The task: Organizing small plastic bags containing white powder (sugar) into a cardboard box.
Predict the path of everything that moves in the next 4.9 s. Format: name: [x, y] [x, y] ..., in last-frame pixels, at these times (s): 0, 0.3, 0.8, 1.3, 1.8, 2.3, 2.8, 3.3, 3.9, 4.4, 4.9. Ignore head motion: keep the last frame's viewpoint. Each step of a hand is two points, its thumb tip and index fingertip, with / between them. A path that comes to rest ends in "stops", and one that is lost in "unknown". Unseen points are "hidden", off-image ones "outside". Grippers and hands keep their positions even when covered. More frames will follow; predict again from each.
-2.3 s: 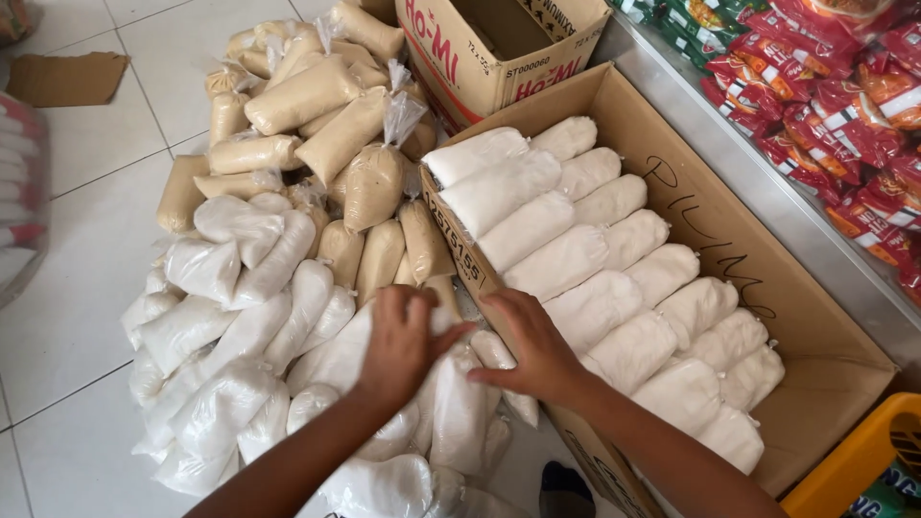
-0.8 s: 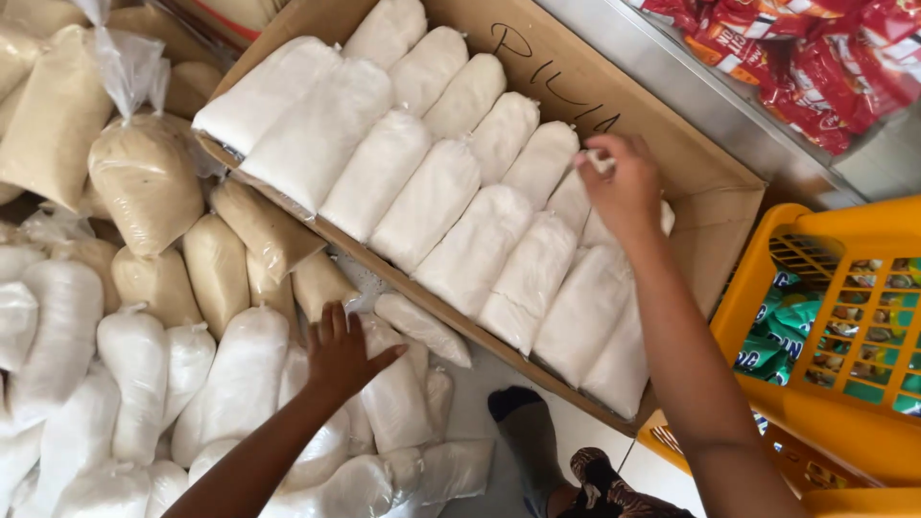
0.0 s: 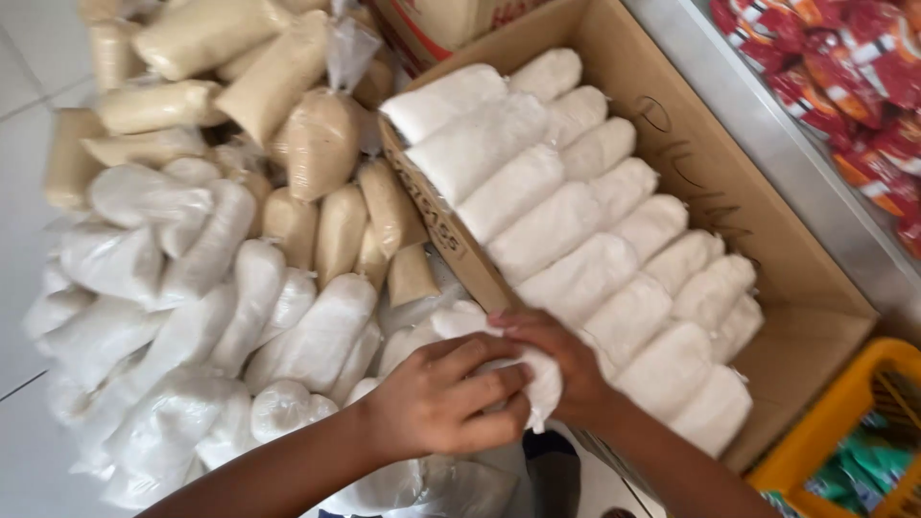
small white sugar bag: [527, 380] [764, 230] [756, 335] [781, 308] [771, 309] [771, 309] hidden hidden hidden hidden hidden
small white sugar bag: hidden [446, 356] [446, 356] [446, 356] [432, 363] [547, 340] [782, 307] [762, 317] [802, 304] stops
small white sugar bag: [460, 319] [460, 319] [460, 319] [460, 319] [460, 319] [460, 319] [460, 319] [460, 319] [492, 343] [508, 374] [741, 244]
left hand: [502, 399]/[514, 394] [476, 370]/[469, 355] [455, 343]/[452, 316] [443, 328]/[436, 305] [451, 366]/[428, 337] [545, 422]/[541, 298] [472, 371]/[452, 264] [469, 353]/[461, 276] [460, 339]/[472, 292] [489, 400]/[479, 373] [449, 346]/[456, 322]
right hand: [498, 395]/[511, 330] [737, 244]/[817, 218] [834, 331]/[876, 298] [717, 292]/[737, 274] [546, 294]/[549, 278] [549, 362]/[554, 290] [801, 300]/[812, 292] [719, 307]/[768, 291] [594, 256]/[618, 216] [518, 413]/[501, 337] [708, 274]/[749, 231]

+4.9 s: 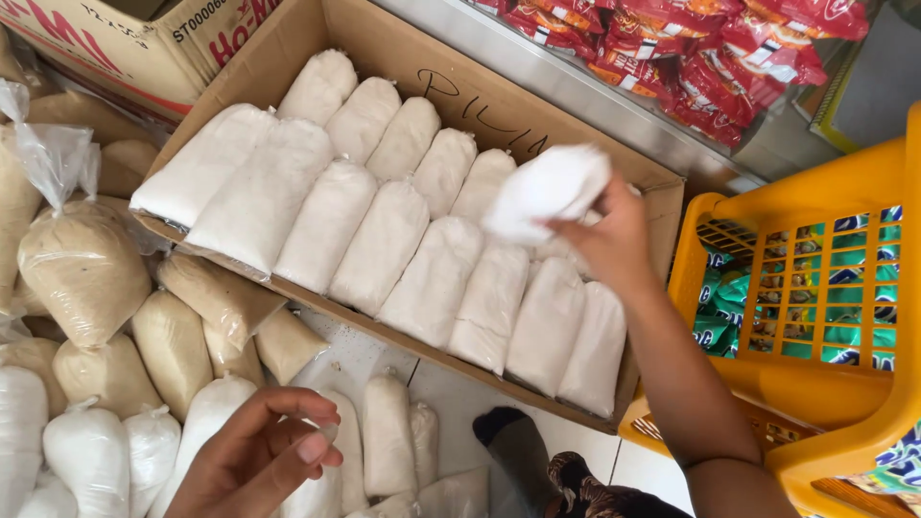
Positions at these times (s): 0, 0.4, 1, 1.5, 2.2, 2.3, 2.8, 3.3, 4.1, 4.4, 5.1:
small white sugar bag: [547, 191] [563, 214] [567, 213] [565, 208] [561, 218] stops
small white sugar bag: [343, 446] [343, 446] [343, 446] [307, 471] outside [320, 452] [528, 193] [525, 203] [528, 195] [515, 197] [515, 197]
small white sugar bag: [387, 435] [387, 435] [387, 435] [387, 435] [387, 435] [387, 435] [387, 435] [387, 435] [387, 435] [396, 422] [325, 410]
left hand: [311, 447]/[315, 409] [328, 439]/[325, 406] [348, 396]/[353, 377] [356, 424]/[329, 385] outside/[295, 497] outside/[257, 494] [336, 483]/[247, 407] [328, 461]/[260, 400] [375, 408]/[352, 397] [398, 400]/[369, 405] [357, 445]/[261, 367]
right hand: [533, 233]/[547, 177] [563, 216]/[601, 191] [539, 204]/[584, 165] [540, 199]/[574, 160] [365, 436]/[337, 382] [415, 354]/[406, 287] [534, 190]/[547, 175] [538, 203]/[567, 160] [509, 181]/[533, 149] [484, 176]/[495, 153] [352, 455]/[312, 359]

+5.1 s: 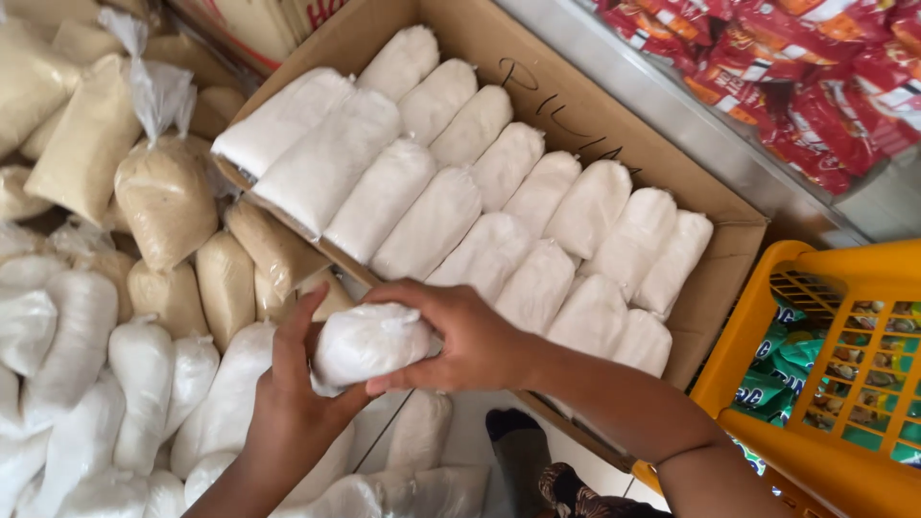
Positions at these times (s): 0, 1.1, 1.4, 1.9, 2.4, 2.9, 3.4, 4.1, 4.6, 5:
small white sugar bag: [371, 345] [511, 167] [528, 178] stops
small white sugar bag: [322, 425] [322, 425] [322, 425] [335, 436] [373, 401] [512, 97] [498, 141] [499, 144] [493, 140] [493, 140]
left hand: [390, 386]/[324, 295] [357, 313]/[314, 245] [336, 383]/[306, 345] [355, 439]/[330, 397] [393, 423]/[336, 332] [310, 368]/[192, 283] [315, 356]/[221, 283] [321, 331]/[267, 272] [431, 448]/[395, 405] [410, 454]/[395, 424]
right hand: [388, 389]/[369, 298] [501, 175]/[531, 132] [496, 181]/[530, 136] [493, 148]/[504, 117] [374, 440]/[356, 370] [525, 111]/[540, 63] [521, 108]/[526, 90] [468, 177]/[465, 161] [442, 166]/[446, 139] [383, 373]/[370, 343]

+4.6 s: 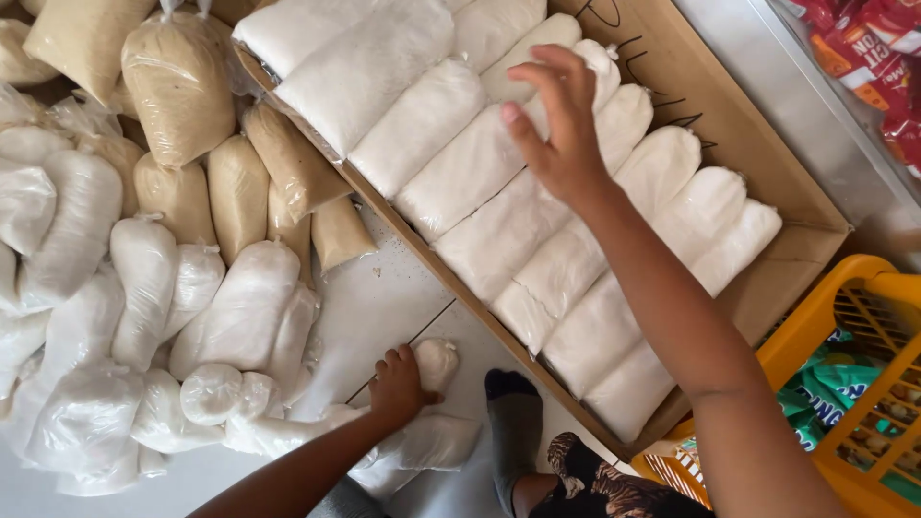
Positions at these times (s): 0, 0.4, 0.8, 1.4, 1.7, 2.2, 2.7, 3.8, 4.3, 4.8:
small white sugar bag: [429, 367] [429, 384] [402, 306] [533, 27] [507, 53] [528, 48] hidden [546, 23] stops
small white sugar bag: hidden hidden hidden hidden hidden hidden [356, 423] outside outside hidden
left hand: [441, 403]/[410, 356] [420, 408]/[409, 378] [368, 347]/[330, 299] [299, 270]/[257, 220] [379, 211]/[359, 167] [477, 221]/[480, 160] [345, 473]/[338, 399] [339, 357]/[313, 331] [326, 349]/[306, 315] [382, 453]/[367, 381]
right hand: [503, 114]/[512, 79] [407, 339]/[397, 306] [419, 338]/[395, 259] [552, 14]/outside [524, 57]/[515, 6] [489, 85]/[510, 25] unknown

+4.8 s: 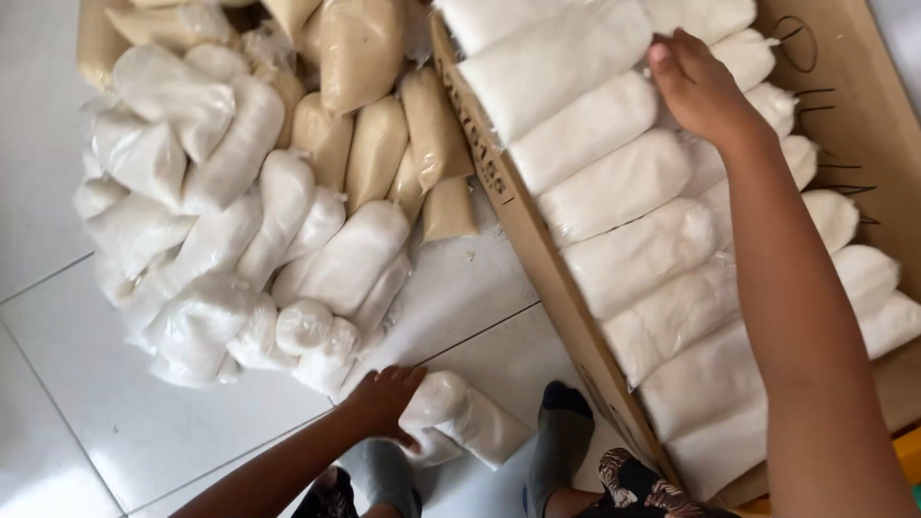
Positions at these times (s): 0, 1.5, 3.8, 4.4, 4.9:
small white sugar bag: [429, 401] [592, 255] outside stops
small white sugar bag: hidden hidden hidden [499, 276] [636, 129]
left hand: [417, 432]/[420, 360] [513, 331]/[510, 294] [454, 375]/[453, 352] [476, 355]/[485, 290] [403, 314]/[357, 230]
right hand: [646, 63]/[656, 33] [615, 256]/[577, 184] [536, 252]/[522, 237] [496, 384]/[483, 331] [673, 130]/[667, 100]

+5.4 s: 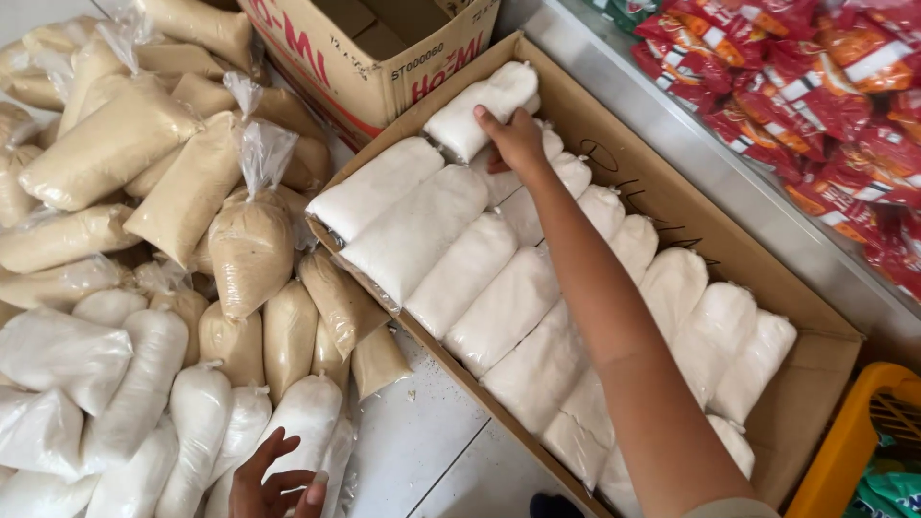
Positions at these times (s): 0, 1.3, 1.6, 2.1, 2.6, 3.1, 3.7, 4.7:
small white sugar bag: hidden hidden outside [558, 144] [517, 144] [525, 163] stops
small white sugar bag: hidden hidden hidden hidden hidden outside outside [556, 182]
right hand: [475, 109]/[495, 120] outside outside/[428, 486] [559, 154]/[564, 147] [495, 179]/[510, 139] [504, 236]/[511, 203] outside/[371, 501] [528, 209]/[538, 207]

